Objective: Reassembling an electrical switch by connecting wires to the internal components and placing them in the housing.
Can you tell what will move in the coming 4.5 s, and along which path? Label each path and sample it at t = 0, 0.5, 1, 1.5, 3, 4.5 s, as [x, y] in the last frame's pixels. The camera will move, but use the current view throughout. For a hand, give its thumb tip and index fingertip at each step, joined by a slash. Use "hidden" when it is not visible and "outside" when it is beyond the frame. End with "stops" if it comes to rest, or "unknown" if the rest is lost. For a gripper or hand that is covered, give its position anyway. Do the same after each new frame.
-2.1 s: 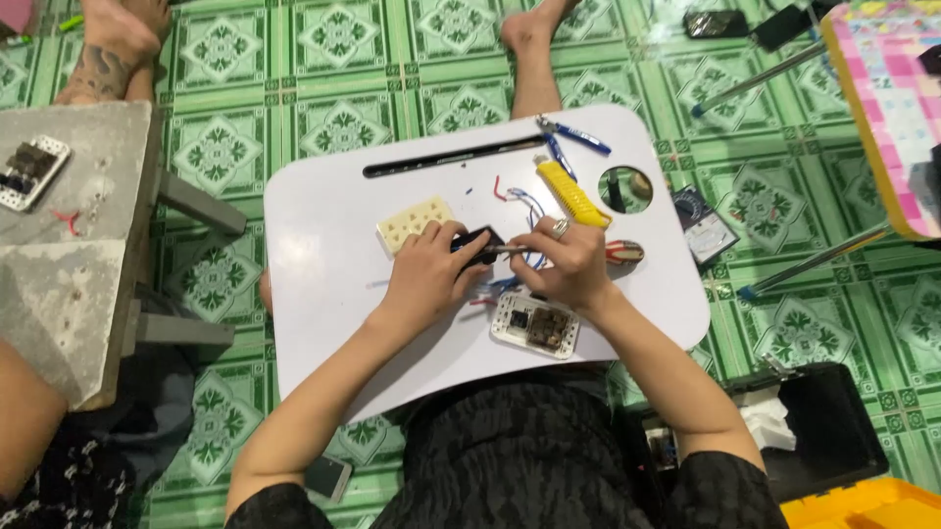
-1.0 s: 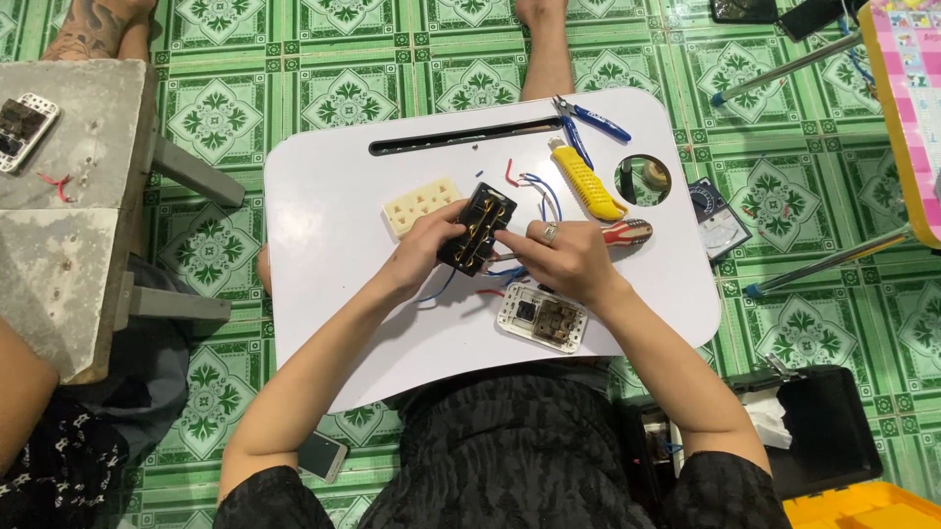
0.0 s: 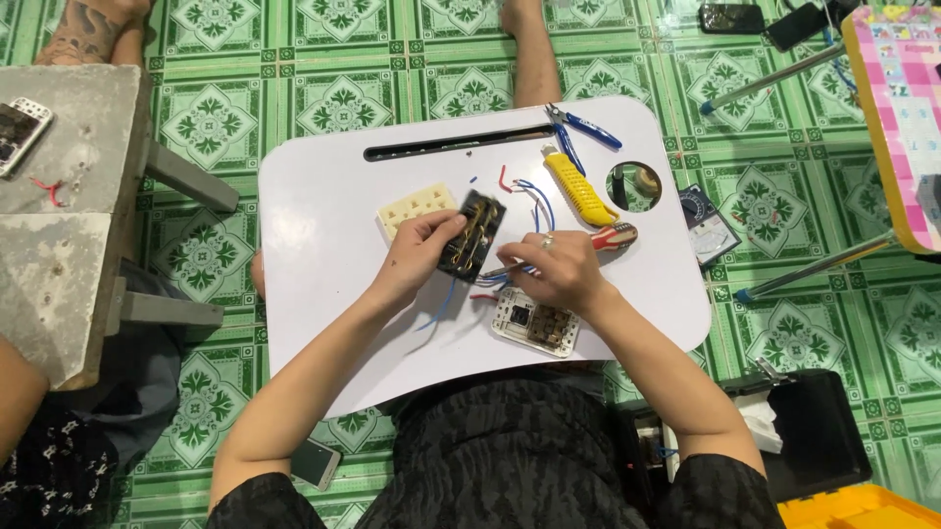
black socket base with brass contacts: [472, 235] [459, 200] [452, 200] [455, 207] [398, 176] [440, 197]
left hand: [464, 219]/[479, 220] [447, 202]/[453, 194] [440, 207]/[438, 199] [445, 217]/[442, 193] [384, 177]/[381, 174] [457, 210]/[438, 182]
right hand: [504, 262]/[502, 256] [505, 241]/[502, 241] [507, 238]/[502, 238] [502, 243]/[500, 243] [492, 255]/[506, 261] [500, 265]/[526, 264]

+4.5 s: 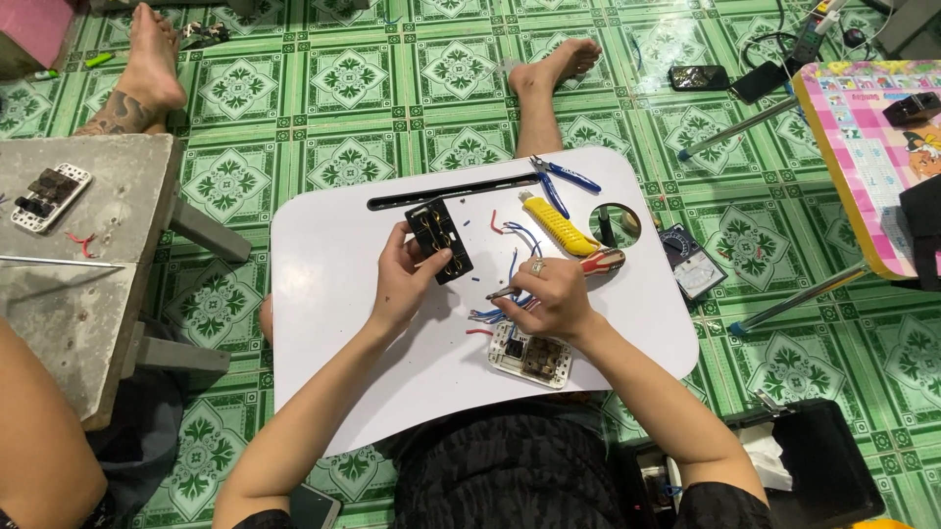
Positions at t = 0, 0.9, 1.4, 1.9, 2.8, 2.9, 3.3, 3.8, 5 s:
black socket base with brass contacts: [438, 240] [453, 250] [450, 246] [453, 247] [448, 243] [447, 244] [436, 232] [424, 226] [428, 237]
left hand: [454, 251]/[436, 226] [473, 274]/[454, 240] [466, 273]/[447, 228] [470, 273]/[446, 218] [466, 268]/[442, 222] [464, 264]/[441, 221] [459, 265]/[412, 201] [458, 265]/[380, 188] [451, 257]/[404, 193]
right hand: [494, 300]/[520, 299] [488, 285]/[503, 286] [500, 268]/[495, 263] [491, 272]/[488, 268] [507, 273]/[516, 269] [507, 269]/[519, 273] [497, 269]/[522, 276] [519, 273]/[515, 260] [515, 267]/[513, 260]

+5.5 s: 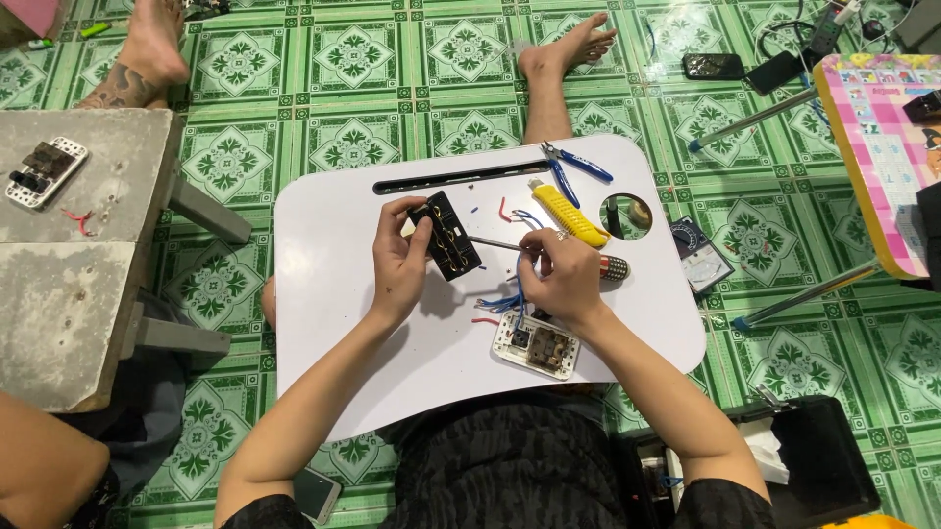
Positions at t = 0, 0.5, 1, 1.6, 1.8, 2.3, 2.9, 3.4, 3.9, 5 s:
black socket base with brass contacts: [444, 235] [438, 238] [443, 249] [460, 259] [455, 262] [428, 272] [439, 302] [439, 302] [439, 302] [453, 271]
screwdriver with flag-pattern handle: [569, 259] [567, 258] [569, 257] [602, 249] [600, 245] stops
left hand: [424, 221]/[425, 204] [415, 214]/[413, 200] [423, 217]/[426, 212] [456, 243]/[457, 223] [445, 240]/[453, 227] [432, 238]/[441, 220] [435, 243]/[450, 234] [434, 260]/[434, 218] [441, 267]/[432, 217] [476, 291]/[466, 250]
right hand: [525, 254]/[524, 247] [524, 253]/[522, 247] [526, 252]/[526, 245] [550, 236]/[549, 229] [549, 244]/[548, 233] [547, 237]/[546, 231] [540, 239]/[537, 236] [533, 245]/[528, 245] [490, 283]/[481, 277] [507, 261]/[502, 250]

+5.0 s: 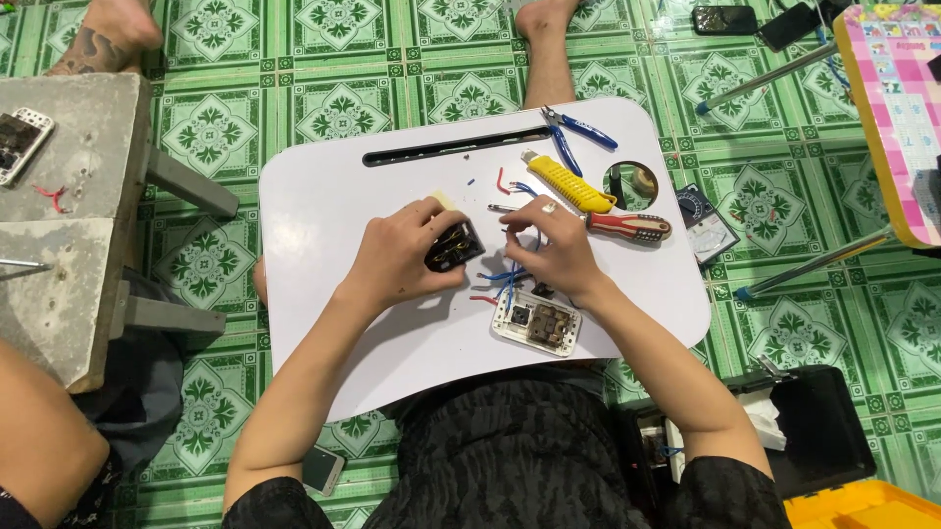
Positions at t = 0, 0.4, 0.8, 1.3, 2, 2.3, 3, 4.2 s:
black socket base with brass contacts: [448, 247] [455, 254] [462, 257] [470, 260] [462, 261] [463, 259] [461, 261] [467, 228]
left hand: [473, 267]/[461, 225] [462, 275]/[465, 226] [471, 279]/[472, 232] [488, 257]/[484, 251] [484, 251]/[480, 258] [482, 249]/[478, 251] [485, 253]/[481, 258] [461, 242]/[462, 209]
right hand: [504, 235]/[499, 224] [519, 230]/[542, 214] [515, 231]/[533, 211] [492, 255]/[500, 235] [492, 250]/[492, 253] [492, 246]/[491, 250] [490, 246]/[499, 259] [501, 241]/[494, 198]

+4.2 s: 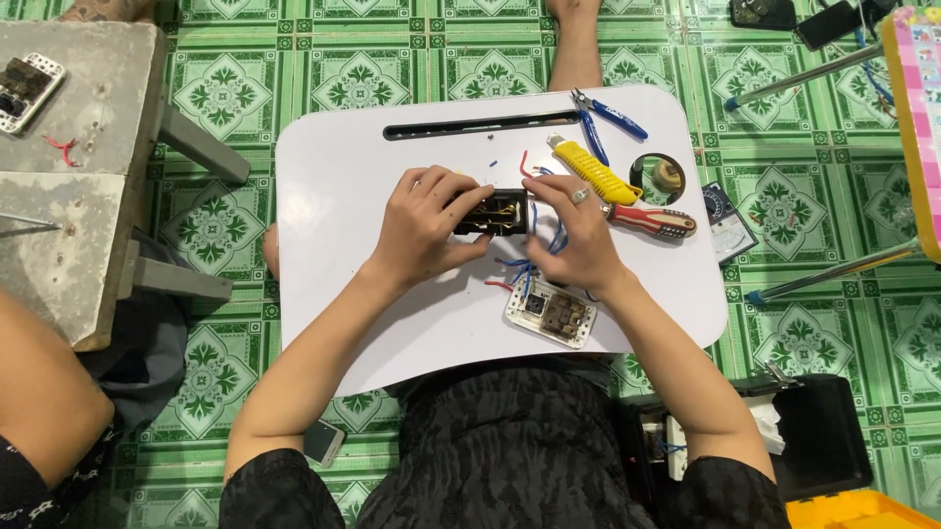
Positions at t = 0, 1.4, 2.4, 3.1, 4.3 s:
black socket base with brass contacts: [491, 213] [491, 214] [482, 230] [467, 225] [467, 225]
long blue wire: [532, 262] [532, 262] [543, 260] [561, 244] [586, 217]
left hand: [484, 227]/[489, 192] [496, 228]/[492, 203] [468, 256]/[467, 235] [501, 256]/[502, 250] [524, 261]/[530, 234]
right hand: [524, 229]/[522, 184] [529, 213]/[531, 206] [556, 264]/[545, 249] [580, 207]/[578, 204] [618, 183]/[619, 181]

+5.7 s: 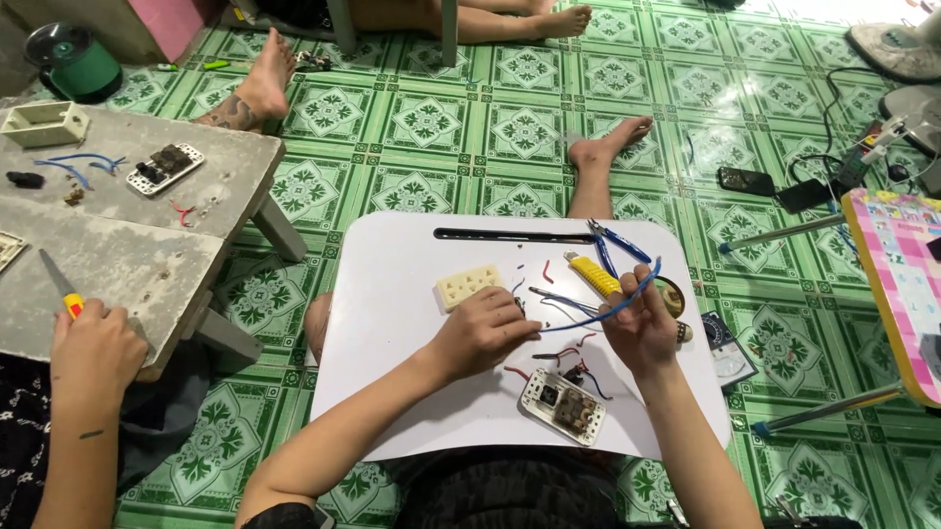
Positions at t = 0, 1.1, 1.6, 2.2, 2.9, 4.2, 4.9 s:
long blue wire: [609, 313] [552, 324] [495, 318] [474, 316] [464, 315] [446, 307] [442, 292]
left hand: [542, 334]/[537, 330] [549, 341]/[551, 322] [533, 318]/[537, 313] [532, 320]/[531, 317] [532, 316]/[532, 312] [512, 307]/[513, 312] [512, 295]/[511, 297]
right hand: [650, 284]/[644, 278] [550, 329]/[570, 321] [550, 319]/[557, 309] [548, 323]/[554, 308] [544, 321]/[551, 313] [543, 313]/[537, 310] [634, 283]/[627, 271]

